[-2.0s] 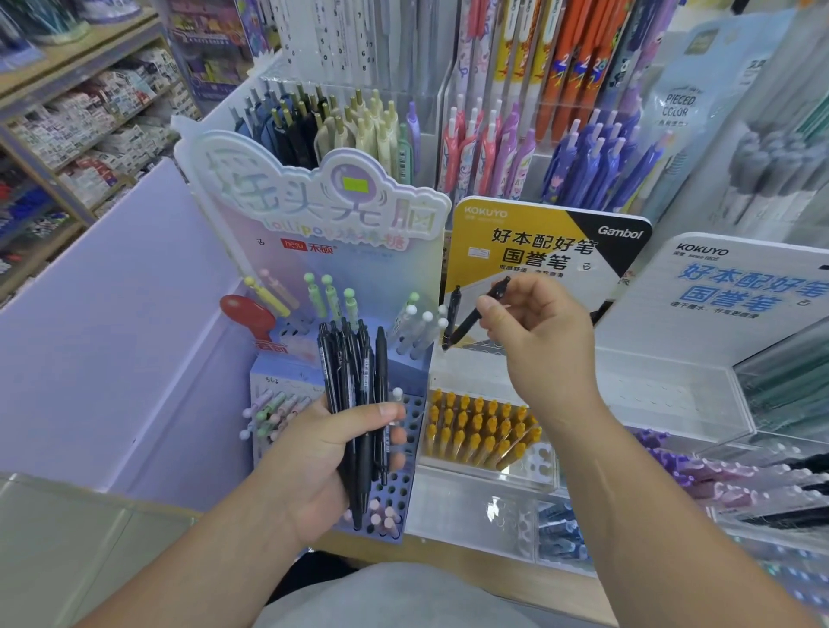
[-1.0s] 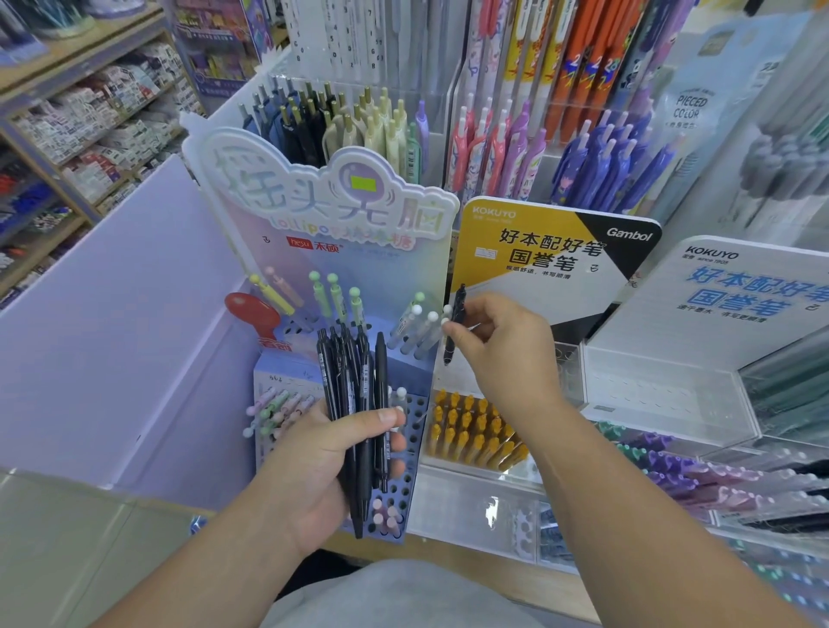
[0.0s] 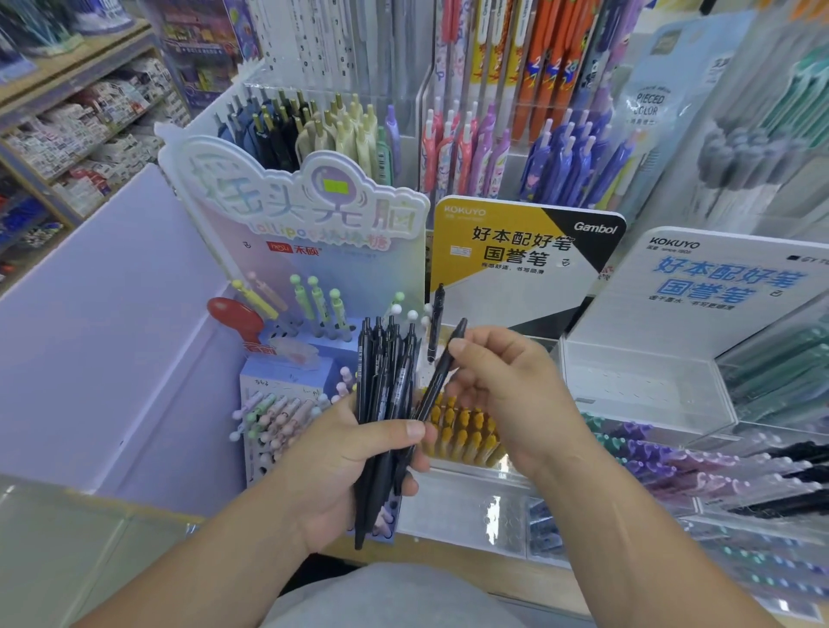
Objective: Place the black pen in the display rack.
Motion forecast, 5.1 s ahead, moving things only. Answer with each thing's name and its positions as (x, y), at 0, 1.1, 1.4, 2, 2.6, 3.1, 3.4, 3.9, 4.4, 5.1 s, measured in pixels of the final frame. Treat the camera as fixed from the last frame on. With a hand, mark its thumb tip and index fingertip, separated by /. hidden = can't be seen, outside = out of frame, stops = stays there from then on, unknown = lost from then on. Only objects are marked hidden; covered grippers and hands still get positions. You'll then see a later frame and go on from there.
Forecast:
bunch of black pens: (383, 417) (375, 412) (346, 401) (326, 414) (322, 417) (329, 415) (338, 412) (348, 405) (386, 404) (379, 412)
black pen: (437, 385) (437, 435) (479, 363) (443, 320) (439, 322) (432, 340) stops
black pen: hidden hidden hidden hidden hidden hidden hidden hidden (414, 383) (448, 380)
left hand: (428, 438)/(427, 414) (415, 436)/(404, 404) (393, 407)/(383, 387) (377, 423)/(365, 403) (373, 425)/(360, 409) (378, 423)/(367, 405) (388, 417)/(378, 397) (397, 411)/(388, 386) (442, 426)/(421, 396) (419, 388)/(412, 397)
right hand: (449, 348)/(449, 351) (440, 435)/(430, 427) (467, 350)/(463, 345) (446, 319)/(445, 307) (441, 320)/(441, 312) (436, 337)/(438, 339) (434, 337)/(436, 339) (429, 346)/(437, 339) (405, 372)/(424, 397) (470, 334)/(458, 341)

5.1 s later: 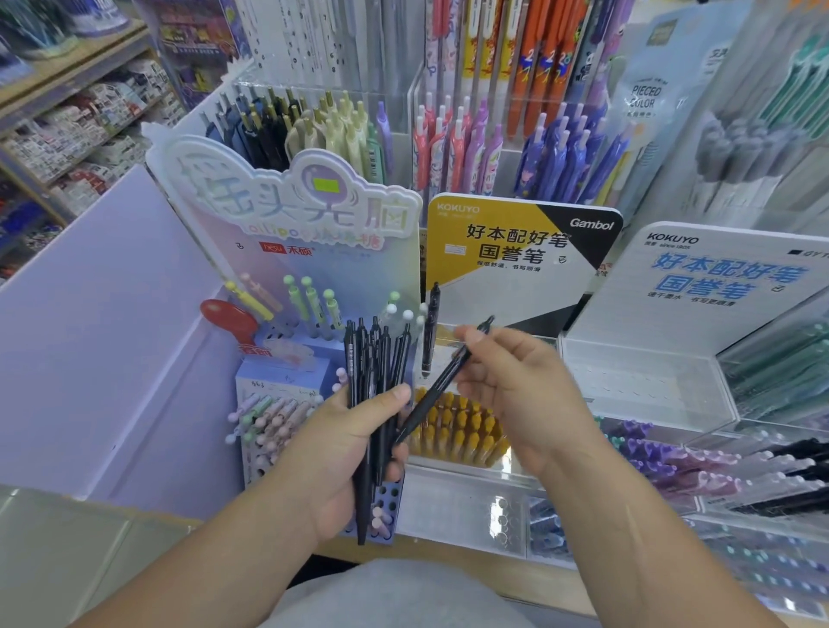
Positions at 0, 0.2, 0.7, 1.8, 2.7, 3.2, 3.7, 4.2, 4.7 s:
bunch of black pens: (373, 414) (362, 414) (354, 414) (386, 414) (361, 416) (358, 416) (364, 417) (376, 424) (349, 428)
black pen: (443, 381) (493, 317) (462, 298) (445, 314) (445, 314) hidden hidden hidden hidden
black pen: hidden hidden hidden (412, 389) (458, 314) (442, 328) stops
black pen: hidden hidden hidden hidden hidden hidden hidden (427, 381) (457, 325)
left hand: (414, 389)/(407, 398) (400, 386)/(400, 390) (392, 399)/(391, 398) (423, 414)/(414, 407) (399, 398)/(399, 395) (396, 395)/(393, 403) (401, 407)/(407, 394) (417, 405)/(415, 406) (395, 398)/(391, 401)
right hand: (465, 333)/(453, 341) (512, 289)/(516, 273) (466, 289)/(466, 266) (422, 354)/(428, 365) (465, 302)/(467, 293) (445, 321)/(447, 291) (447, 319)/(458, 294) (441, 332)/(442, 319) (464, 307)/(469, 274)

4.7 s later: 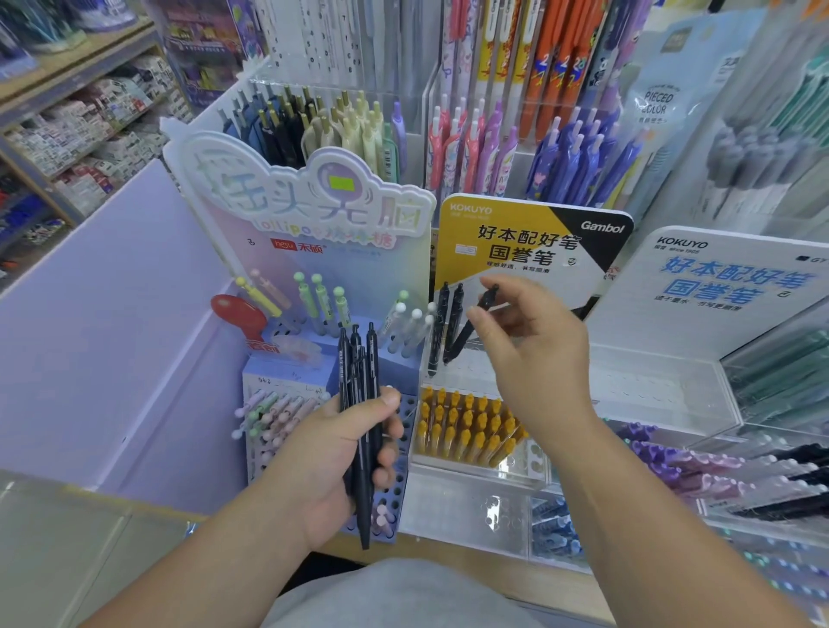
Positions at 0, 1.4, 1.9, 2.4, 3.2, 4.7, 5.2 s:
bunch of black pens: (359, 425) (401, 425) (398, 422) (377, 415) (379, 415) (386, 431) (378, 432)
black pen: hidden (425, 379) (472, 350) (495, 297) (467, 319) stops
black pen: hidden hidden hidden hidden hidden (488, 315) (475, 324)
left hand: (405, 396)/(400, 398) (443, 431)/(445, 414) (442, 403)/(436, 403) (421, 393)/(413, 392) (423, 405)/(422, 392) (438, 404)/(423, 409) (429, 403)/(417, 407)
right hand: (474, 307)/(480, 274) (444, 336)/(447, 334) (500, 309)/(502, 300) (502, 282)/(514, 266) (467, 308)/(472, 295) (495, 297)/(500, 286) (481, 308)/(485, 293)

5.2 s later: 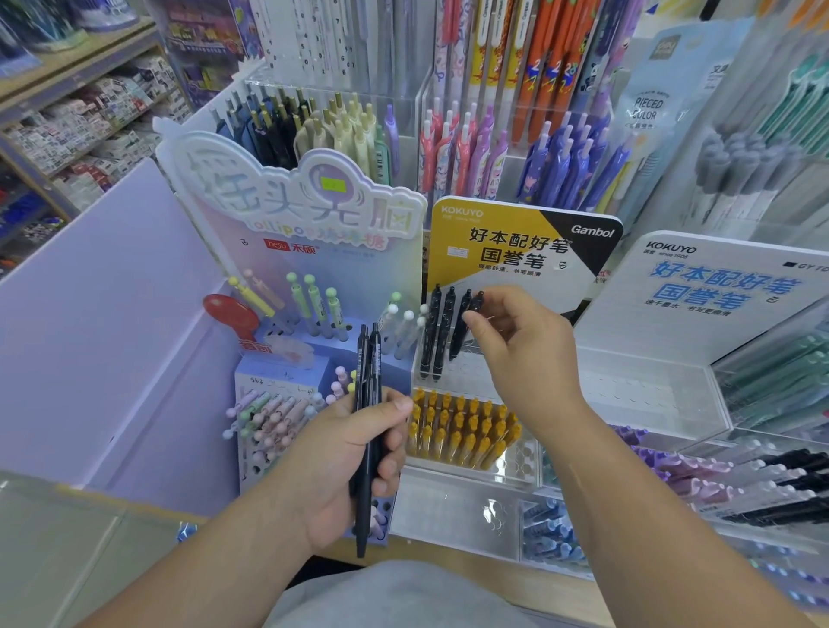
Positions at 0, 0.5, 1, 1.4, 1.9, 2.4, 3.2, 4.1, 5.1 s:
bunch of black pens: (367, 433) (367, 431) (390, 432) (407, 444) (393, 454) (380, 457) (367, 450) (403, 433) (393, 404)
black pen: hidden hidden (410, 381) (432, 401) (453, 394) (496, 344) (457, 343) stops
black pen: hidden hidden hidden hidden hidden hidden hidden (420, 428) (526, 302)
left hand: (418, 404)/(406, 408) (417, 404)/(408, 405) (446, 432)/(418, 427) (457, 446)/(458, 441) (445, 440)/(455, 439) (432, 423)/(431, 426) (390, 421)/(410, 421) (437, 429)/(442, 436) (407, 385)/(434, 401)
right hand: (472, 310)/(476, 295) (457, 322)/(465, 309) (422, 361)/(420, 360) (446, 363)/(442, 371) (466, 355)/(466, 360) (532, 319)/(522, 295) (459, 343)/(460, 315) (422, 395)/(436, 392) (555, 275)/(566, 257)

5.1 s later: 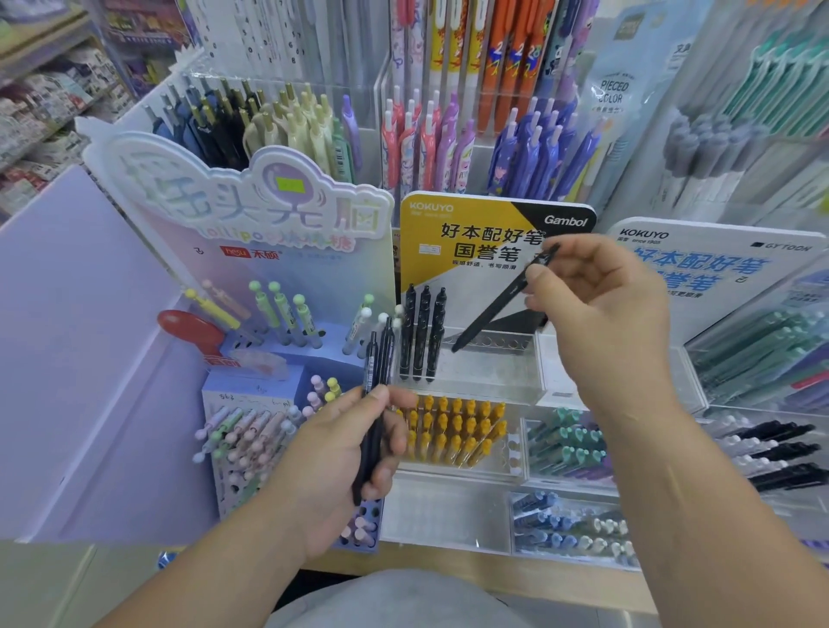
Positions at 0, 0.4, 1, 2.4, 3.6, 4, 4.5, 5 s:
bunch of black pens: (373, 414) (358, 419) (357, 420) (361, 435) (380, 426) hidden hidden hidden
black pen: (504, 299) (464, 302) (451, 323) (454, 326) hidden hidden hidden hidden
black pen: hidden hidden hidden (486, 357) (459, 331) (459, 331) (459, 331) hidden
black pen: hidden hidden hidden (361, 435) (380, 426) (434, 383) (485, 320) (453, 344)
left hand: (387, 392)/(415, 407) (372, 401)/(398, 412) (371, 409)/(399, 410) (364, 393)/(404, 418) (379, 399)/(411, 412) (433, 401)/(455, 393) (410, 319)/(413, 292) (411, 316)/(416, 292)
right hand: (531, 269)/(541, 250) (474, 288)/(469, 267) (460, 313)/(465, 280) (517, 321)/(541, 289) (457, 332)/(472, 292) (441, 366)/(447, 342) (493, 302)/(502, 280) (457, 332)/(457, 309)

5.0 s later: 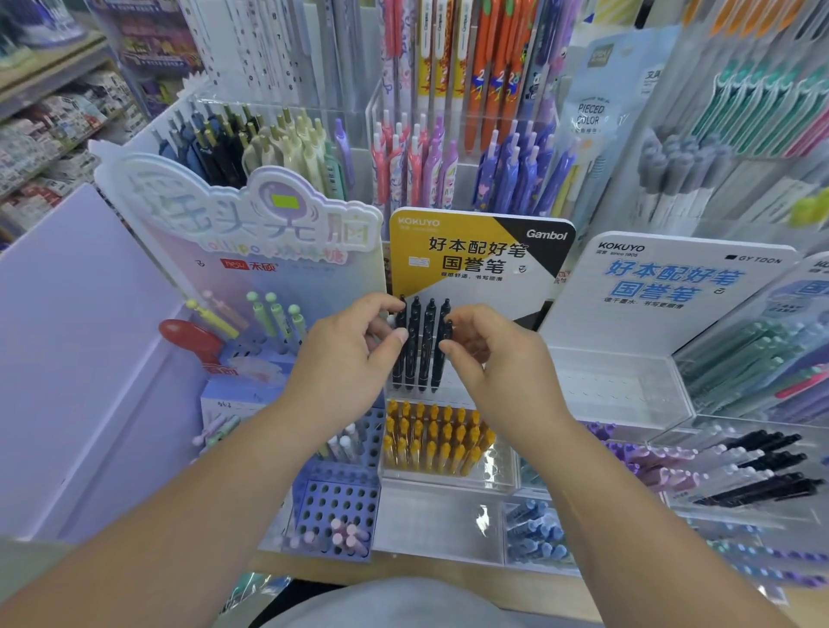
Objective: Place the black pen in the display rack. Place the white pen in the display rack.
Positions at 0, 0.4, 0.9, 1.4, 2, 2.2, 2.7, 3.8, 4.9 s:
left hand: (400, 326)/(406, 303) (400, 325)/(404, 302) (401, 328)/(405, 302) (354, 419)/(355, 387) outside outside outside outside outside
right hand: (445, 341)/(445, 319) (442, 342)/(443, 320) (443, 351)/(439, 327) (475, 411)/(489, 384) outside outside unknown

